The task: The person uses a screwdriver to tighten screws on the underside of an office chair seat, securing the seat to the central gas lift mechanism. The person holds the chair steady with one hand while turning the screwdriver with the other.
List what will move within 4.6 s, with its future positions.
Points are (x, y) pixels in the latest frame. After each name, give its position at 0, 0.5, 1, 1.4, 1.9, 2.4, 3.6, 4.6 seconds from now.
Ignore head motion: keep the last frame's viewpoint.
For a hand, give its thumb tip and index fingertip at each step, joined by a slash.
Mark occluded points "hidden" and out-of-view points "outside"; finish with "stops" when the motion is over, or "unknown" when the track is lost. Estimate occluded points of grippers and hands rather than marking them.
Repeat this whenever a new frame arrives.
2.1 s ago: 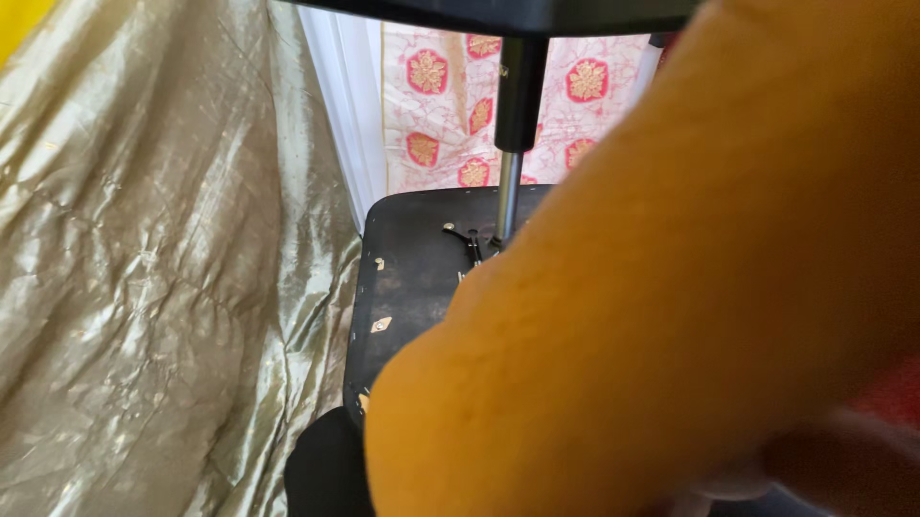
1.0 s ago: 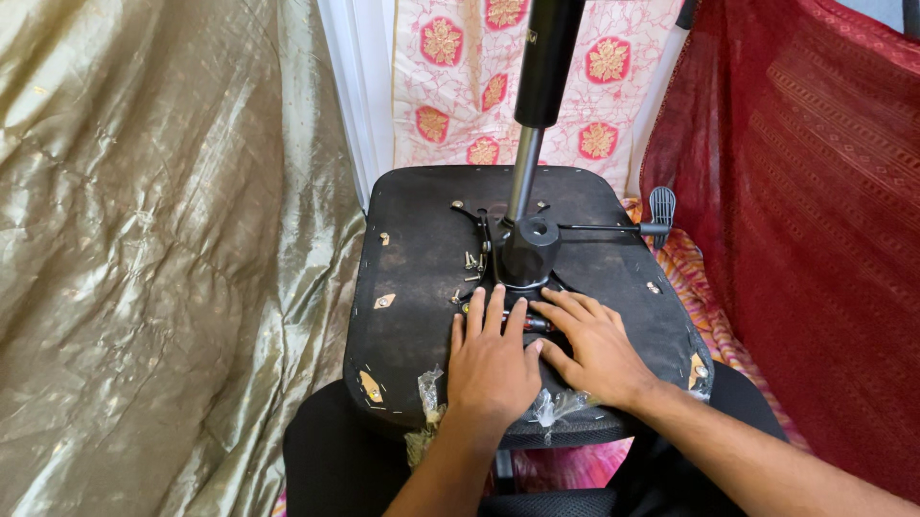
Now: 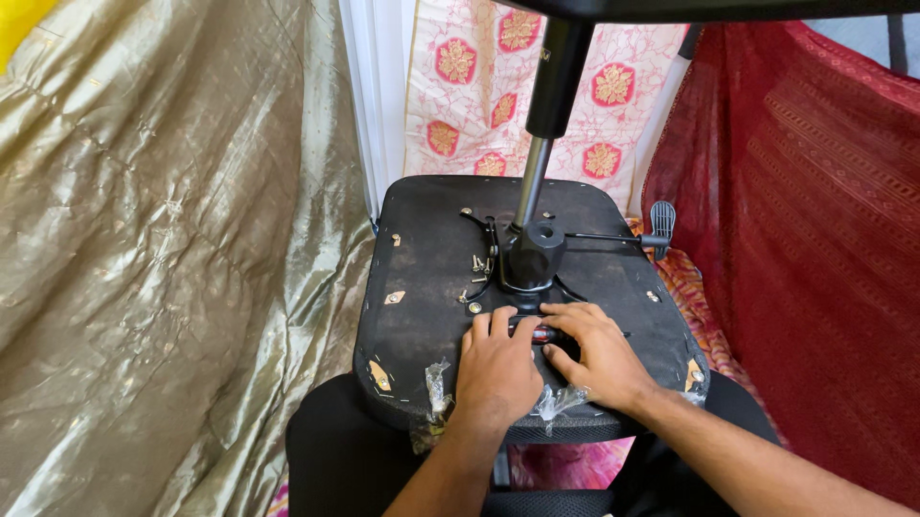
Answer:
red and black screwdriver: (543, 333) (557, 355) (663, 269) (626, 291) (623, 306) (768, 294) (689, 296) hidden
black office chair: (530, 269) (530, 269) (530, 269) (531, 282) (533, 275) (540, 282) (541, 304) (520, 281)
left hand: (529, 357)/(532, 319) (555, 363)/(533, 301) (547, 380)/(543, 324) (547, 410)/(554, 336) (555, 423)/(557, 366) (625, 431)/(600, 358) (692, 501)/(709, 438) (383, 315)/(362, 333)
right hand: (552, 354)/(545, 322) (564, 349)/(540, 319) (628, 251)/(641, 200) (605, 267)/(640, 186) (592, 279)/(621, 202) (727, 274)/(770, 202) (655, 314)/(641, 270) (653, 315)/(640, 342)

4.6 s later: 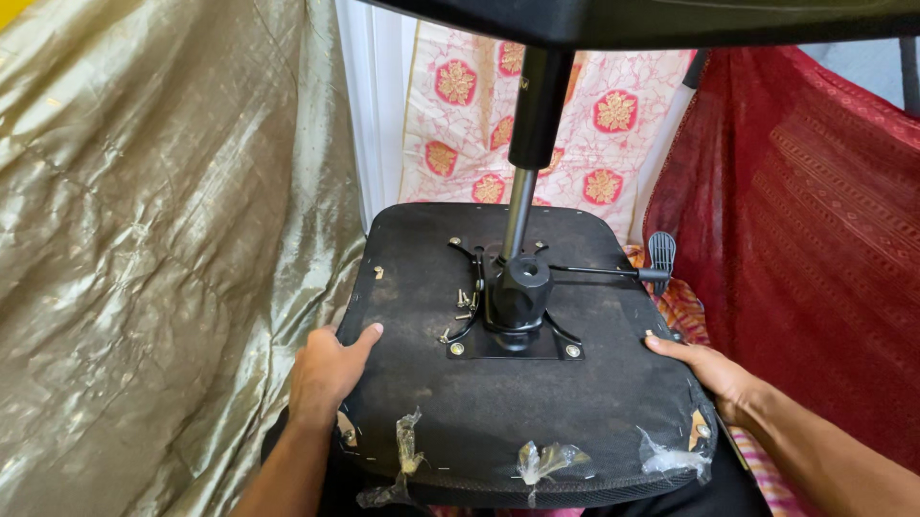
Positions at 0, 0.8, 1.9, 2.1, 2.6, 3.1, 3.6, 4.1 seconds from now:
red and black screwdriver: hidden (727, 340) (817, 288) (811, 291) (804, 291) (796, 294) (813, 295) (807, 291)
black office chair: (517, 306) (528, 312) (524, 299) (520, 285) (510, 282) (508, 283) (504, 279) (497, 280)
small metal screw: (703, 429) (703, 429) (703, 429) (703, 429) (766, 426) (758, 424) hidden hidden
left hand: (377, 333)/(356, 349) (360, 357)/(311, 357) (714, 408)/(710, 377) (733, 418)/(737, 393) (730, 410)/(731, 394) (727, 412)/(725, 392) (727, 411)/(722, 388) (746, 409)/(726, 366)
right hand: (653, 341)/(640, 368) (687, 349)/(686, 363) (854, 212)/(805, 214) (863, 222)/(813, 215) (857, 227)/(814, 208) (845, 230)/(818, 201) (837, 235)/(851, 200) (836, 237)/(848, 198)

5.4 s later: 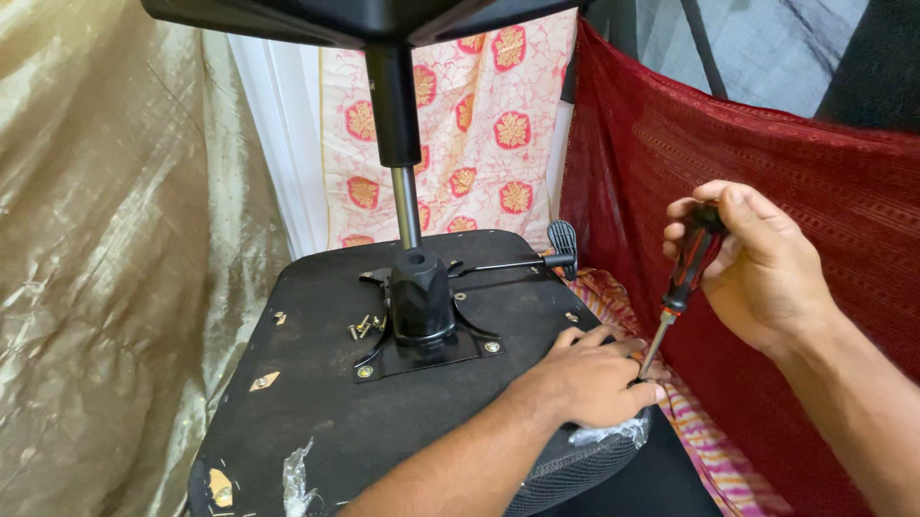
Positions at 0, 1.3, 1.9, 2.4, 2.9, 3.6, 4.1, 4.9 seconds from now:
red and black screwdriver: (686, 276) (657, 368) (646, 331) (617, 306) (650, 337) (675, 262) (665, 273) (678, 267)
left hand: (662, 398)/(647, 382) (266, 371)/(277, 400) (298, 393)/(274, 397) (296, 405)/(255, 404) (295, 399)/(260, 384) (570, 354)/(561, 338) (654, 397)/(657, 380) (662, 393)/(665, 383)
right hand: (730, 193)/(702, 196) (588, 308)/(593, 320) (585, 323)/(595, 310) (586, 323)/(602, 312) (586, 330)/(603, 317) (663, 208)/(649, 194) (668, 218)/(643, 193) (695, 206)/(670, 173)

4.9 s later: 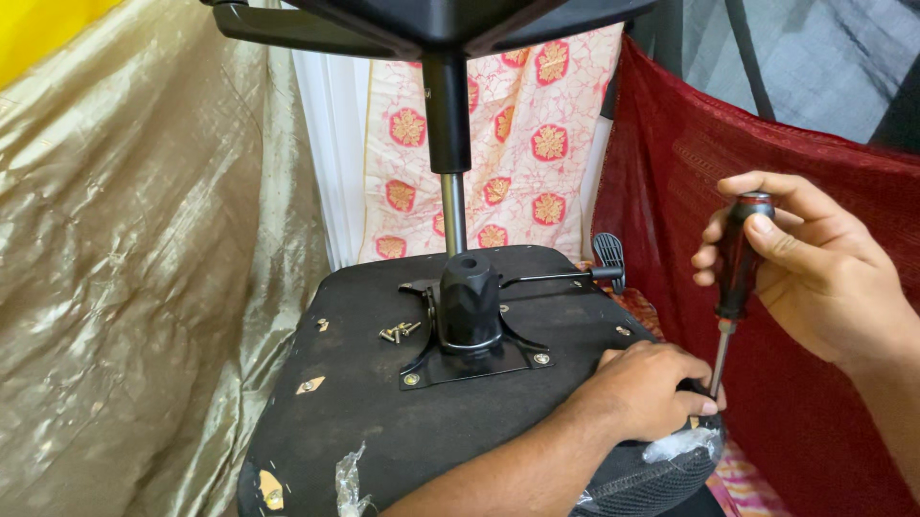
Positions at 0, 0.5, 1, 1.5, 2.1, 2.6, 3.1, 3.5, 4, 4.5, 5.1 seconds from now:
red and black screwdriver: (736, 283) (746, 290) (754, 290) (731, 292) (745, 291) (739, 291) (737, 291) (731, 289) (722, 286) (723, 289) (747, 287)
left hand: (711, 413)/(713, 403) (707, 411)/(705, 399) (702, 412)/(696, 395) (701, 410)/(691, 396) (705, 412)/(701, 400) (703, 412)/(701, 400) (702, 413)/(699, 400) (703, 414)/(700, 399) (702, 413)/(695, 393) stops
right hand: (757, 220)/(730, 187) (785, 221)/(758, 198) (810, 210)/(784, 208) (764, 221)/(751, 214) (788, 207)/(762, 203) (786, 201)/(749, 199) (791, 202)/(755, 205) (775, 196)/(749, 201) (745, 194)/(723, 195) (763, 195)/(724, 197) (800, 185)/(774, 201)

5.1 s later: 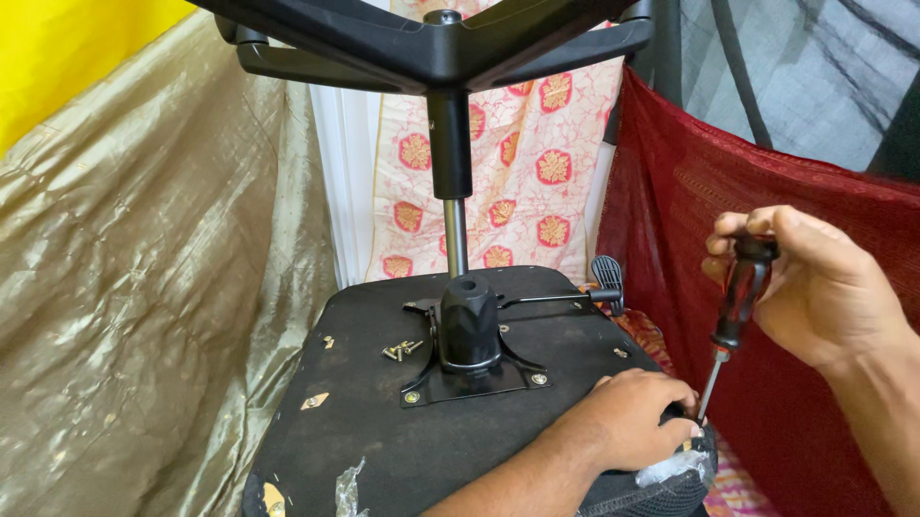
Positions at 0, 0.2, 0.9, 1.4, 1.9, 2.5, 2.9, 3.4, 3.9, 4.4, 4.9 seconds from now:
red and black screwdriver: (736, 312) (735, 312) (730, 315) (736, 316) (731, 316) (718, 319) (704, 317) (705, 318) (729, 328) (738, 323) (733, 311)
right hand: (784, 215)/(760, 229) (767, 221)/(749, 224) (772, 231)/(743, 225) (771, 234)/(748, 235) (766, 236)/(740, 244) (750, 229)/(717, 236) (731, 232)/(694, 237) (713, 248)/(698, 238) (767, 246)/(740, 264) (791, 222)/(772, 259) (780, 216)/(759, 231)

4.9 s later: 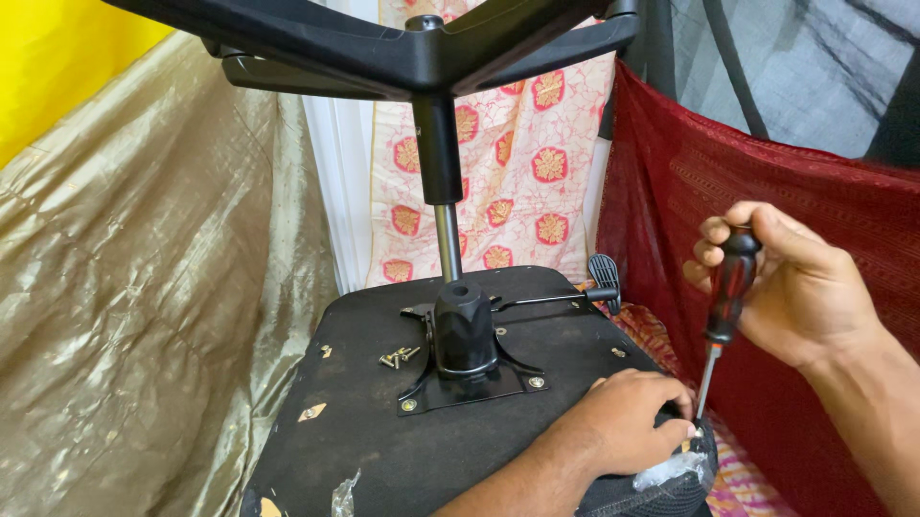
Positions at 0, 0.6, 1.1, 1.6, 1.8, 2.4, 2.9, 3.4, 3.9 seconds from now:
right hand: (770, 210)/(749, 225) (759, 215)/(740, 225) (740, 226)/(726, 229) (760, 222)/(741, 228) (763, 227)/(744, 227) (799, 239)/(780, 247) (795, 239)/(791, 259) (786, 223)/(770, 239) (748, 216)/(728, 223)

